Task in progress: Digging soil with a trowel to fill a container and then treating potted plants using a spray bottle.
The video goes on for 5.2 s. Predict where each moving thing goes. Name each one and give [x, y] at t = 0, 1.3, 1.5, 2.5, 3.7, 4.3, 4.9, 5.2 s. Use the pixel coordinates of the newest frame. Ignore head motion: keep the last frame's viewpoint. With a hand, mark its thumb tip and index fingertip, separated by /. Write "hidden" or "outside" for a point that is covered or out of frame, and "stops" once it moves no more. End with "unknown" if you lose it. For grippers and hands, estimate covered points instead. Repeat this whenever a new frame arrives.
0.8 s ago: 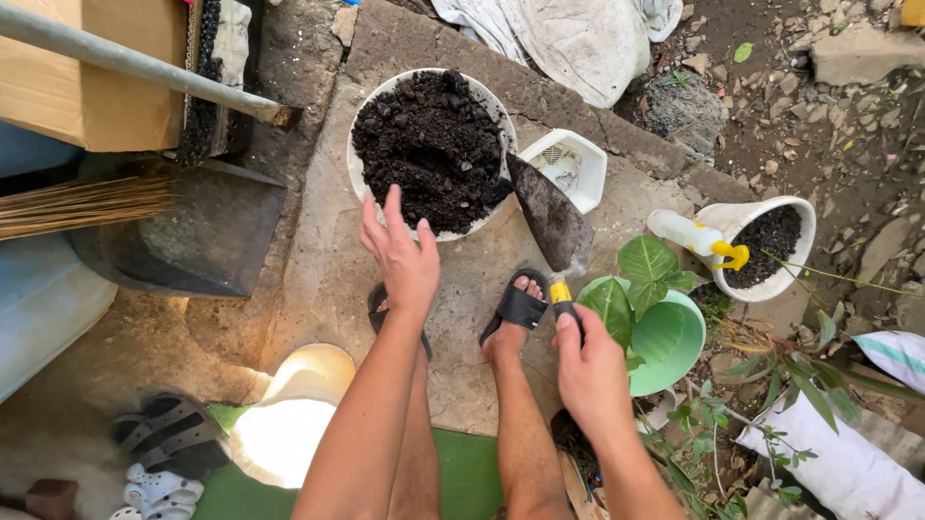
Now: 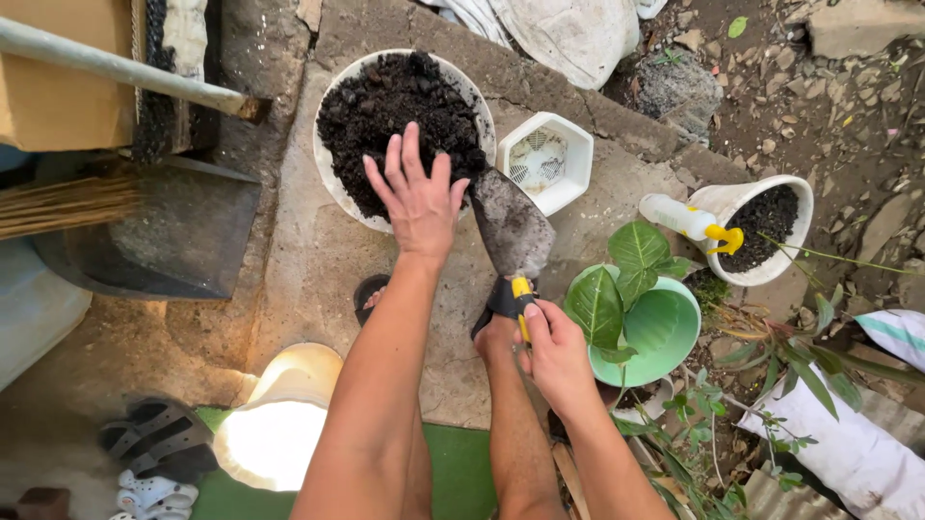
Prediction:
metal trowel with yellow and black handle: [515, 248] [463, 199] [461, 197] [463, 228] [603, 212] [483, 267] [426, 232] [426, 217]
left hand: [466, 182]/[443, 162] [437, 184]/[402, 129] [435, 186]/[402, 132] [367, 199]/[345, 163] [512, 238]/[503, 211] [394, 224]/[335, 181] [398, 212]/[354, 179] [400, 205]/[364, 175]
right hand: [530, 308]/[517, 308] [470, 233]/[469, 235] [474, 235]/[469, 237] [498, 276]/[486, 275] [602, 285]/[618, 260] [501, 326]/[506, 305] [450, 271]/[444, 258] [446, 260]/[442, 246]

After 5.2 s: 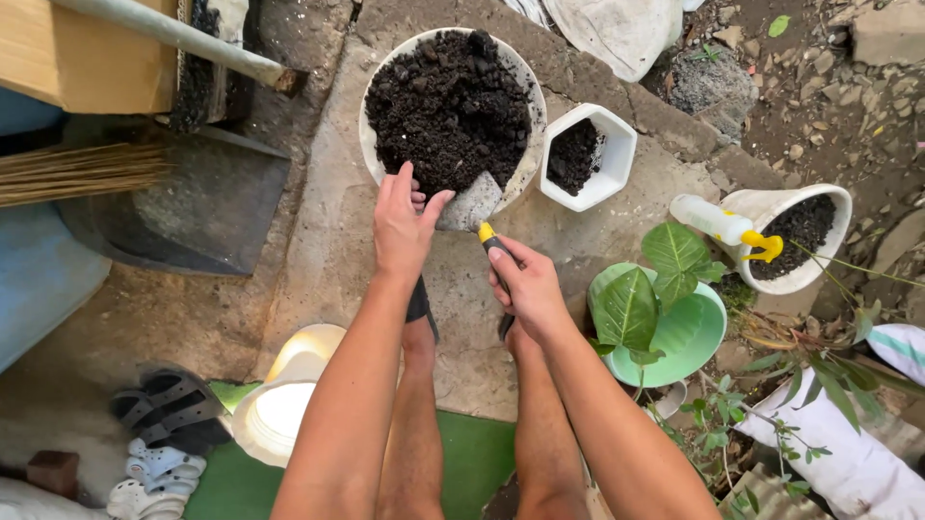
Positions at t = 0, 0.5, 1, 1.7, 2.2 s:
metal trowel with yellow and black handle: [474, 209] [491, 231] [508, 242] [639, 217] [631, 221]
left hand: [449, 195]/[413, 161] [444, 203]/[422, 180] [403, 186]/[409, 155] [551, 191]/[553, 193] [557, 215]/[546, 206]
right hand: [493, 256]/[488, 240] [519, 283]/[512, 262] [547, 303]/[537, 279] [642, 271]/[643, 256] [626, 290]/[646, 255]

